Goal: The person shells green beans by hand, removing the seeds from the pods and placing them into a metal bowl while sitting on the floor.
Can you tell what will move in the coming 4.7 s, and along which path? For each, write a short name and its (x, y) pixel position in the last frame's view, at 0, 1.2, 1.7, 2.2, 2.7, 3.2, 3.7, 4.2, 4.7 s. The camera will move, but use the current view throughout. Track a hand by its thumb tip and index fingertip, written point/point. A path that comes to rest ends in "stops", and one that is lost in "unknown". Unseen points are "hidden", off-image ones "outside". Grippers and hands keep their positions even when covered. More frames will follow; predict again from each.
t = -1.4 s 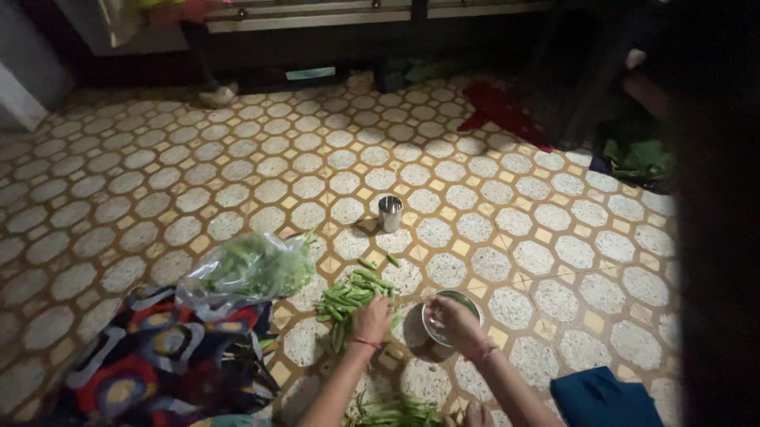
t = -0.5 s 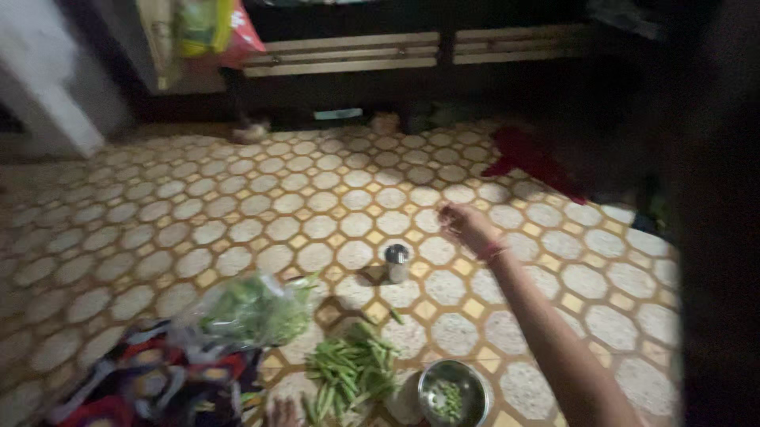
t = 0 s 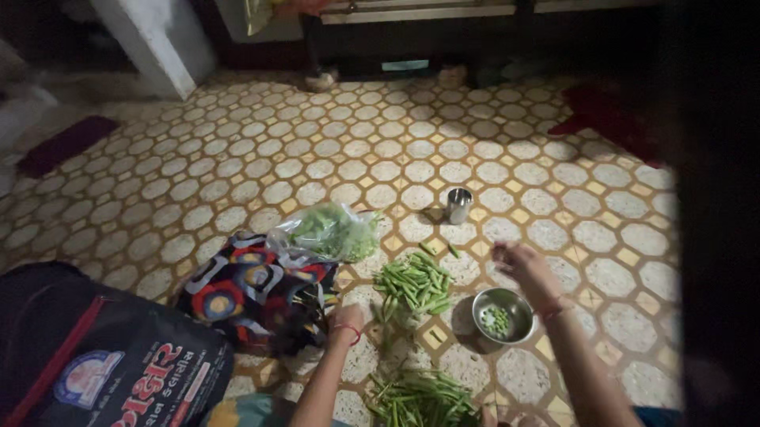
left hand: (357, 324)/(355, 313) (388, 330)/(389, 326) (401, 351)/(390, 332) (392, 348)/(390, 339) (387, 341)/(386, 335) (382, 337)/(382, 332) (390, 336)/(385, 334) (384, 335)/(381, 327) (385, 340)/(391, 340)
right hand: (512, 246)/(497, 248) (392, 346)/(396, 336) (402, 342)/(401, 340) (400, 339)/(402, 338) (403, 332)/(398, 336) (394, 345)/(395, 346) (395, 342)/(393, 347) (398, 337)/(396, 338) (398, 339)/(400, 339)

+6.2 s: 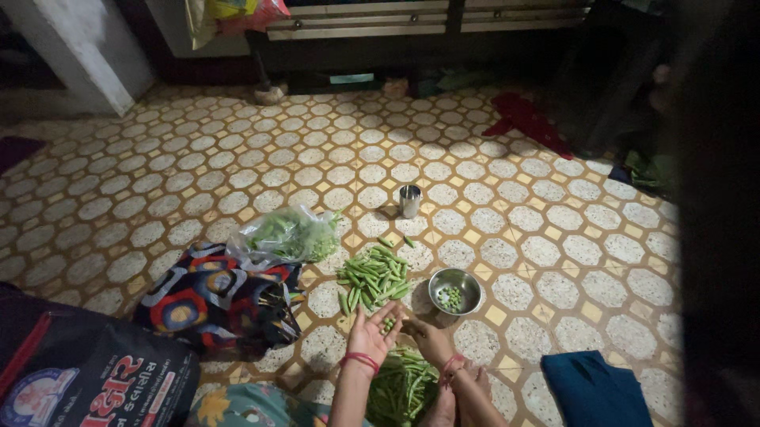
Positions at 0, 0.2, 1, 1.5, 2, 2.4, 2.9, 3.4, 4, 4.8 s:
green bean pod: hidden hidden hidden (337, 300) (407, 312) (412, 304) (413, 305) (420, 305) (415, 305) (407, 298)
left hand: (358, 306)/(393, 305) (362, 305)/(400, 300) (349, 301)/(343, 305) (351, 299)/(345, 301) (416, 320)/(409, 315) (419, 311)/(414, 306) (421, 315)/(410, 313) (423, 316)/(417, 315) (407, 304)/(417, 304) (403, 300)/(405, 293)
right hand: (412, 325)/(409, 318) (413, 314)/(398, 316) (474, 295)/(454, 296) (452, 296)/(442, 293) (428, 297)/(427, 293) (417, 307)/(415, 301) (419, 304)/(417, 301) (424, 303)/(421, 304) (416, 302)/(411, 299) (415, 303)/(415, 308)

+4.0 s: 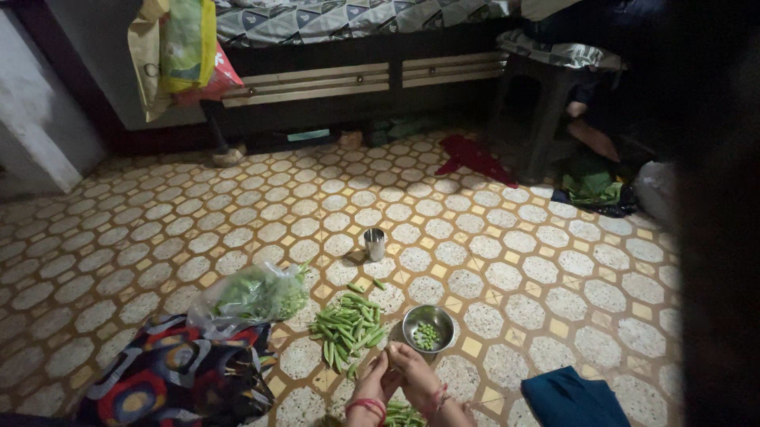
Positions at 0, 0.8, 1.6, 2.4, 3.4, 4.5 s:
left hand: (382, 354)/(392, 352) (378, 350)/(379, 343) (387, 353)/(394, 359) (344, 352)/(375, 347) (344, 335)/(347, 330) (390, 366)/(382, 363)
right hand: (390, 350)/(385, 348) (390, 352)/(391, 357) (394, 351)/(393, 359) (391, 358)/(376, 363) (436, 349)/(425, 348) (393, 354)/(388, 353)

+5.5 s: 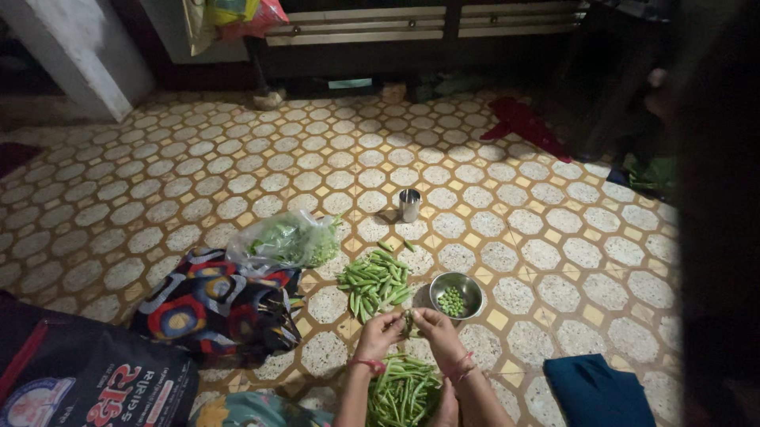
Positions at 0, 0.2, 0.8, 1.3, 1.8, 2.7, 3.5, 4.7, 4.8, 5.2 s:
left hand: (402, 321)/(408, 317) (400, 319)/(406, 317) (390, 319)/(392, 317) (394, 322)/(393, 317) (398, 320)/(399, 315) (396, 320)/(398, 327) (397, 331)/(403, 324) (384, 319)/(412, 307) (389, 319)/(417, 309) (402, 322)/(413, 327)
right hand: (415, 315)/(408, 316) (415, 314)/(408, 311) (403, 322)/(403, 326) (404, 321)/(401, 326) (409, 318)/(405, 323) (407, 324)/(411, 327) (410, 322)/(412, 325) (414, 321)/(404, 318) (413, 321)/(405, 318) (433, 320)/(440, 316)

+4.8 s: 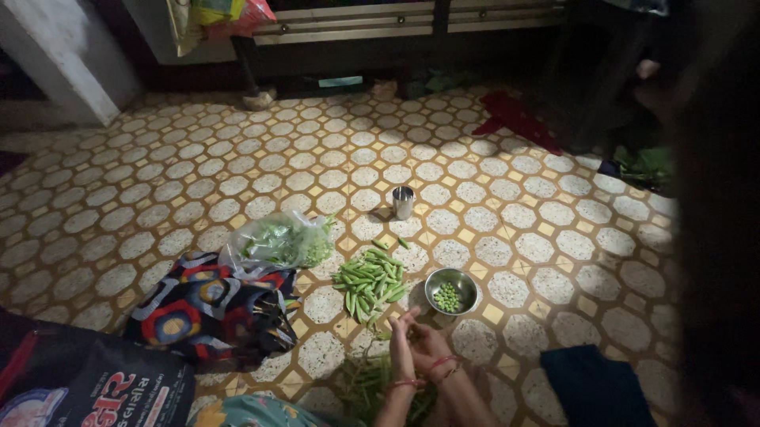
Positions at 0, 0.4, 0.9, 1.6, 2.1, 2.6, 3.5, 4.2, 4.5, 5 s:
green bean pod: hidden hidden hidden (390, 277) (412, 300) (408, 298) (426, 299) (408, 298) (411, 303) (399, 306)
left hand: (387, 318)/(416, 307) (401, 320)/(412, 325) (394, 291)/(395, 287) (398, 280)/(398, 274) (406, 306)/(407, 300) (406, 300)/(404, 300) (386, 359)/(386, 355) (414, 301)/(412, 301) (405, 306)/(403, 297) (389, 298)/(390, 293)
right hand: (412, 319)/(404, 316) (432, 317)/(439, 313) (452, 283)/(448, 274) (437, 309)/(441, 297) (415, 307)/(413, 297) (415, 305)/(412, 293) (436, 289)/(421, 289) (419, 303)/(404, 295) (420, 302)/(404, 306) (410, 312)/(403, 313)

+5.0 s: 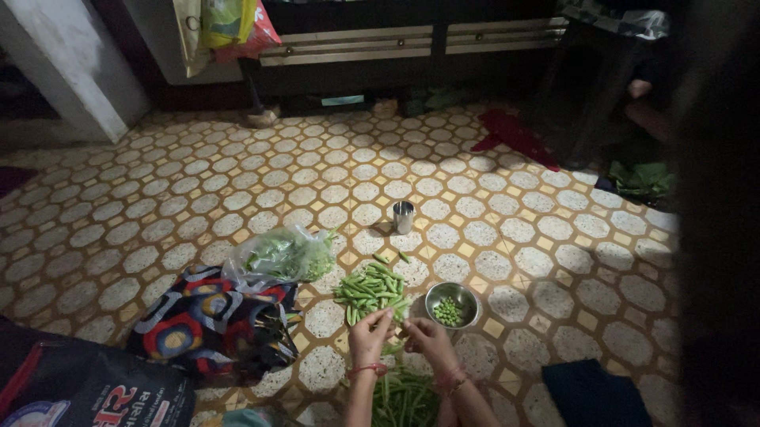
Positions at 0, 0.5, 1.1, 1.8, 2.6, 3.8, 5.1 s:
left hand: (389, 312)/(390, 307) (398, 318)/(391, 320) (399, 318)/(395, 318) (392, 311)/(397, 314) (382, 305)/(385, 314) (404, 321)/(403, 327) (411, 329)/(406, 327)
right hand: (409, 326)/(403, 328) (408, 324)/(405, 328) (411, 325)/(409, 327) (415, 323)/(411, 325) (414, 320)/(410, 320) (419, 320)/(415, 324) (423, 320)/(417, 320)

